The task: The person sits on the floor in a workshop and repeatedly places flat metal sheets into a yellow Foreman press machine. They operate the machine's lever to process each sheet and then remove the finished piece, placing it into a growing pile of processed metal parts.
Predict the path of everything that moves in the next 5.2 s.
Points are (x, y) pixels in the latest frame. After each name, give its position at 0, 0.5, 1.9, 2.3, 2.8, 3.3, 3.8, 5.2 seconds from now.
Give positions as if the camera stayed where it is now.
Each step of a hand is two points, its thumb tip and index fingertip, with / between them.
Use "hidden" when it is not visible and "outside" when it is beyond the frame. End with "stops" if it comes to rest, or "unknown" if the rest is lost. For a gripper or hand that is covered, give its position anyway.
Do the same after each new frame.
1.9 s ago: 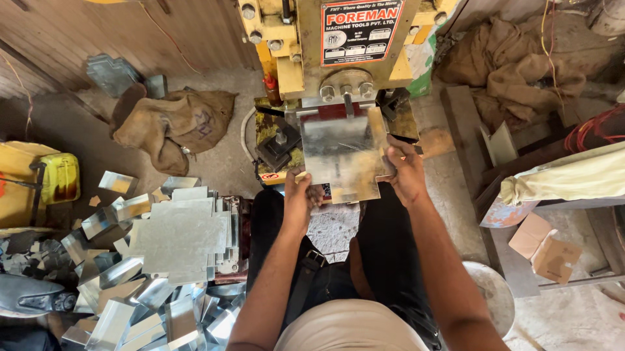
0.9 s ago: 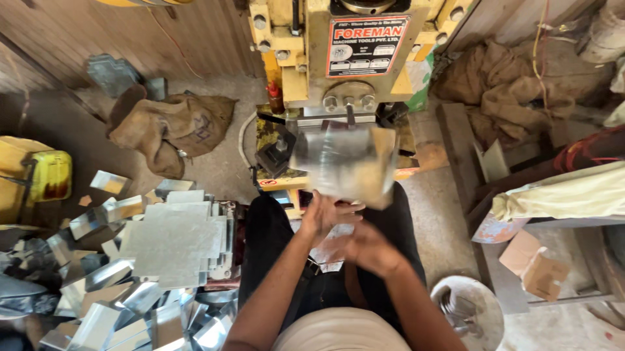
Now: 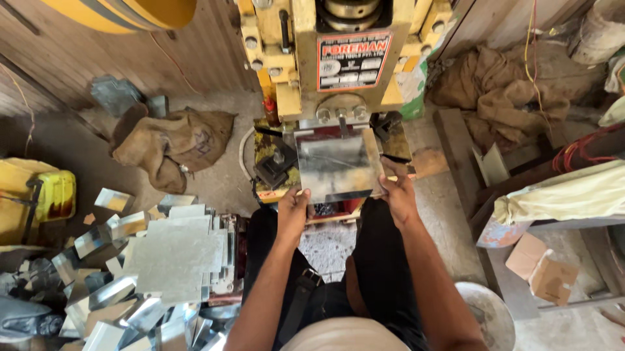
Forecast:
notched metal sheet: (339, 164) (348, 143) (340, 158) (343, 150) (346, 157) (341, 150) (340, 145) (240, 235)
left hand: (308, 191)/(311, 190) (284, 182)/(307, 182) (318, 189)/(310, 173) (340, 203)/(338, 198) (340, 175)/(347, 190) (307, 179)/(302, 168) (314, 171)/(299, 150) (297, 242)/(293, 233)
right hand: (380, 177)/(381, 160) (413, 157)/(388, 152) (350, 183)/(347, 187) (354, 184)/(349, 181) (399, 167)/(368, 172) (357, 175)/(383, 148) (358, 168)/(377, 144) (284, 227)/(285, 210)

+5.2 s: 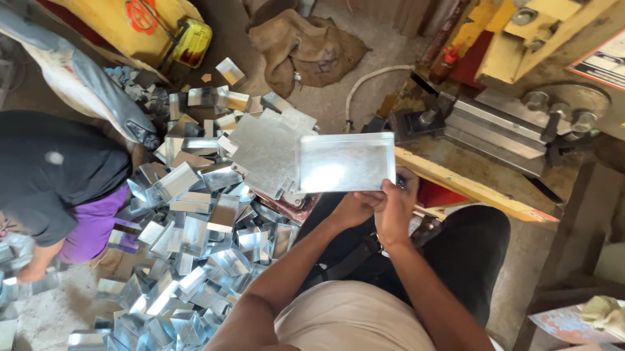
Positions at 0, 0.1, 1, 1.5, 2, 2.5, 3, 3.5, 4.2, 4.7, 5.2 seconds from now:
notched metal sheet: (347, 163) (333, 163) hidden hidden (270, 209) stops
notched metal sheet: (266, 151) (266, 151) (238, 170) (292, 123) (471, 171) (473, 161) (480, 155) (491, 175) (481, 160) (478, 152) (477, 154)
left hand: (377, 201)/(378, 192) (373, 195)/(373, 184) (234, 169)/(210, 183) (275, 141)/(266, 129) (424, 170)/(424, 168) (427, 153)/(428, 155) (424, 135)/(434, 165) (453, 177)/(453, 164) (433, 162)/(433, 160) (427, 142)/(442, 169) (438, 160)/(441, 148)
right hand: (391, 181)/(399, 168) (381, 176)/(385, 162) (366, 181)/(356, 179) (411, 201)/(409, 186) (498, 214)/(500, 198) (521, 196)/(519, 185) (555, 176)/(523, 163) (467, 246)/(458, 241) (518, 201)/(527, 189) (545, 173)/(521, 162) (478, 189)/(464, 190)

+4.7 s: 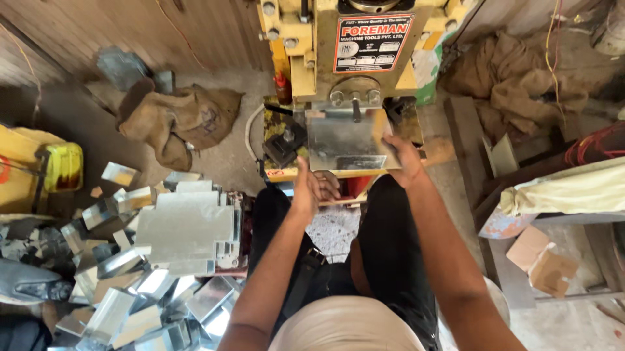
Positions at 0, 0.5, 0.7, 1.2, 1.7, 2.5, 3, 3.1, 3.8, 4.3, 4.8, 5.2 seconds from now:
notched metal sheet: (349, 139) (347, 142) (351, 142) (350, 122) (358, 148) (350, 133) (350, 128) (348, 126) (348, 143) (240, 211) hidden hidden
notched metal sheet: (185, 229) (185, 229) (185, 229) (185, 229) (185, 229) (185, 229) (185, 229) (185, 229) (185, 229) (185, 229) (174, 240) (163, 233)
left hand: (300, 159)/(329, 170) (322, 165)/(320, 153) (324, 168)/(318, 154) (348, 180)/(347, 174) (352, 165)/(354, 187) (327, 170)/(309, 144) (319, 151)/(307, 130) (319, 150)/(305, 128) (329, 180)/(310, 151) (304, 223)/(303, 213) (189, 234)/(160, 234) (144, 251)/(126, 259)
right hand: (398, 131)/(380, 130) (364, 170)/(356, 175) (368, 166)/(361, 172) (373, 167)/(361, 167) (416, 154)/(388, 157) (378, 155)/(386, 135) (375, 145)/(389, 128) (374, 146)/(390, 127) (398, 138)/(382, 134) (287, 222)/(281, 206) (305, 214)/(299, 214) (308, 219)/(301, 218)

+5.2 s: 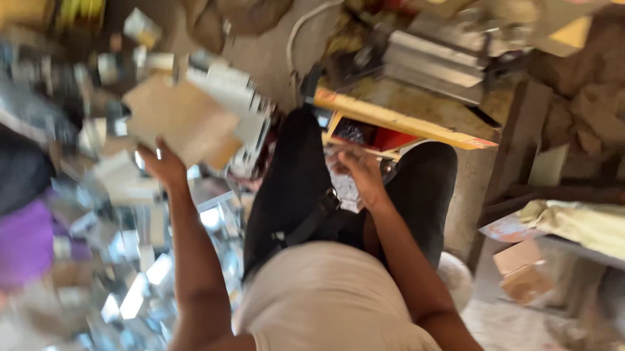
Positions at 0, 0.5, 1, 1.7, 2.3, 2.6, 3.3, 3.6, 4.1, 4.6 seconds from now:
notched metal sheet: (182, 121) (297, 117) (359, 147) (405, 114) (411, 100) (415, 99) (420, 88) (428, 87) (418, 111) (411, 101)
left hand: (158, 134)/(137, 135) (253, 121)/(248, 114) (317, 134)/(315, 129) (362, 127)/(362, 119) (362, 120)/(361, 104) (357, 107)/(363, 102) (354, 89)/(376, 107) (377, 124)/(394, 112) (369, 116)/(370, 117) (360, 115)/(363, 111)
right hand: (343, 154)/(334, 150) (372, 153)/(359, 154) (413, 163)/(384, 159) (441, 139)/(426, 129) (444, 136)/(452, 118) (463, 133)/(453, 115) (470, 91)/(454, 86) (406, 193)/(394, 166) (450, 147)/(438, 139) (464, 129)/(435, 127)

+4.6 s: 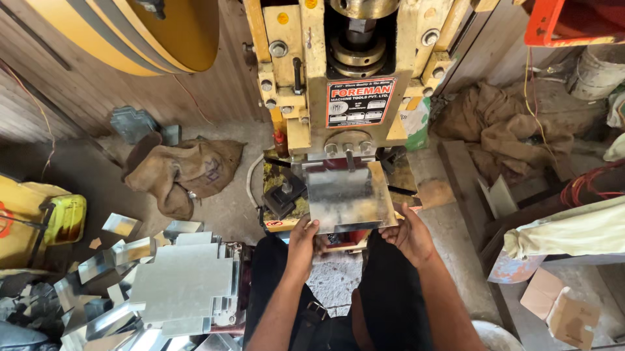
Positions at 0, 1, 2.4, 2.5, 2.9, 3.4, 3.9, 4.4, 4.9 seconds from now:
notched metal sheet: (350, 198) (345, 187) (361, 211) (353, 213) (348, 175) (347, 171) (364, 158) (341, 211) outside
left hand: (315, 221)/(319, 216) (321, 213)/(316, 202) (335, 216)/(341, 220) (299, 195)/(320, 202) (325, 200)/(313, 181) (321, 191)/(309, 182) (340, 195)/(325, 178) (307, 268)/(305, 262) (245, 244)/(241, 243)
right hand: (404, 204)/(383, 209) (360, 225)/(355, 217) (418, 193)/(381, 187) (411, 189)/(382, 178) (368, 195)/(387, 163) (368, 189)/(384, 172) (386, 173)/(393, 159) (364, 218)/(365, 209) (253, 304)/(244, 305)

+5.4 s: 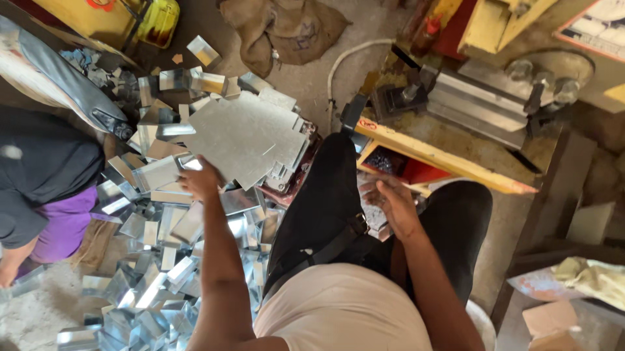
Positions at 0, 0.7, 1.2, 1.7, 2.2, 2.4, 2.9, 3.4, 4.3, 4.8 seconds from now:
notched metal sheet: (242, 137) (419, 160) (458, 149) (458, 141) (474, 124) (469, 126) (523, 157) (475, 154) (469, 131) (499, 139)
left hand: (200, 153)/(186, 167) (367, 150)/(365, 137) (412, 155)/(417, 151) (408, 123)/(417, 138) (409, 110)/(434, 129) (421, 119)/(441, 139) (443, 162)/(469, 162) (431, 149)/(432, 143) (401, 121)/(413, 141) (435, 134)/(445, 140)
right hand: (381, 182)/(369, 178) (461, 228)/(456, 197) (498, 190)/(510, 173) (528, 173)/(508, 159) (542, 151)/(506, 141) (542, 141)/(524, 134) (543, 195)/(531, 191) (536, 199)/(564, 186) (531, 180)/(497, 165) (516, 164)/(513, 149)

